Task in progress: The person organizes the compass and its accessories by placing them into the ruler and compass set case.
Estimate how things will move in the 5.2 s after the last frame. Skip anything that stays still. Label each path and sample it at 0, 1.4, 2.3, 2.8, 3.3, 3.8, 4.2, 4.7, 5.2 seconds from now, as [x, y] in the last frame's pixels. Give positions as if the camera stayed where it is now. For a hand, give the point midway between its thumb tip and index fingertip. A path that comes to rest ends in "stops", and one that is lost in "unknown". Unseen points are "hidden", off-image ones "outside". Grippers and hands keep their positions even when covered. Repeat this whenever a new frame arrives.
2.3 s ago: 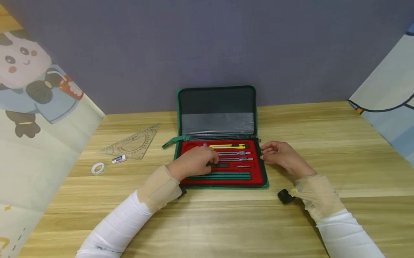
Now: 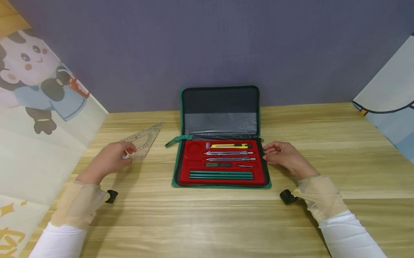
white and blue eraser: [125, 156] [125, 156] [126, 155] [131, 155] [137, 156] [148, 157] [155, 159] [163, 159] [171, 159]
left hand: [133, 157] [127, 158] [127, 158] [132, 158] [138, 159] [150, 160] [157, 161] [166, 162] [173, 161]

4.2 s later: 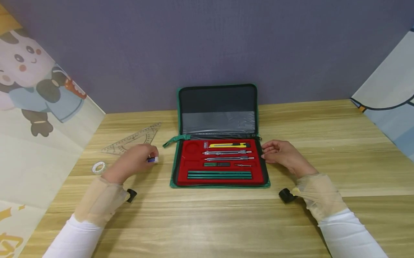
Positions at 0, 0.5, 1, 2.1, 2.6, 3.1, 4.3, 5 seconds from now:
white and blue eraser: [152, 160] [161, 160] [168, 160] [182, 161] [187, 162] [191, 163] stops
left hand: [155, 162] [164, 162] [171, 162] [184, 163] [190, 164] [193, 164] stops

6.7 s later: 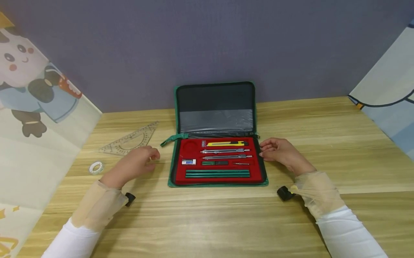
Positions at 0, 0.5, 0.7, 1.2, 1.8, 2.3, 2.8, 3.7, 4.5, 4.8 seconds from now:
left hand: [156, 164] [143, 163] [138, 164] [130, 163] [123, 163] [117, 164] [108, 165] [102, 166] stops

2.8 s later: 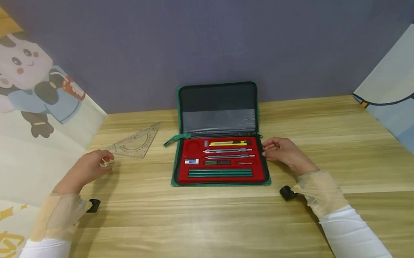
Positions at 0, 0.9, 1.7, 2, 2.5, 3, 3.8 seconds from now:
small white tape roll: [103, 164] [102, 165] [102, 166] [103, 166] [107, 164] [115, 162] [131, 160]
left hand: [112, 165] [106, 166] [106, 168] [107, 167] [110, 165] [120, 162] [136, 161]

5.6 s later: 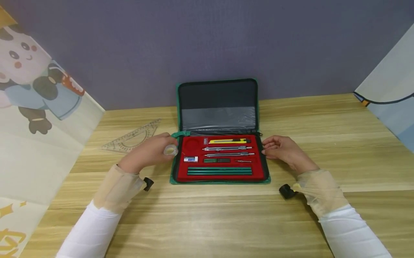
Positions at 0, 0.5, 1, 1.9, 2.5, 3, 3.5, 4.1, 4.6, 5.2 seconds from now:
small white tape roll: [171, 150] [181, 148] [188, 146] [192, 144] stops
left hand: [176, 151] [187, 149] [194, 146] [198, 145] [198, 145] [199, 145] [199, 145] [198, 145] [190, 146] [178, 146]

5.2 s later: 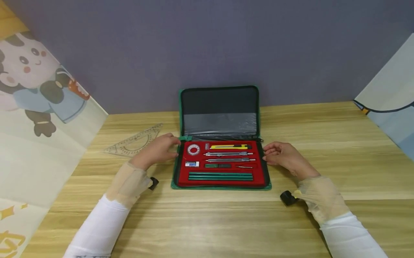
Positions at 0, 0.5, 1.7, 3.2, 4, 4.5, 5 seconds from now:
clear plastic triangle ruler: [136, 143] [136, 143] [144, 141] [142, 145] [144, 146] stops
left hand: [180, 150] [168, 147] [142, 144] [135, 145] [140, 138] [140, 141] [139, 143]

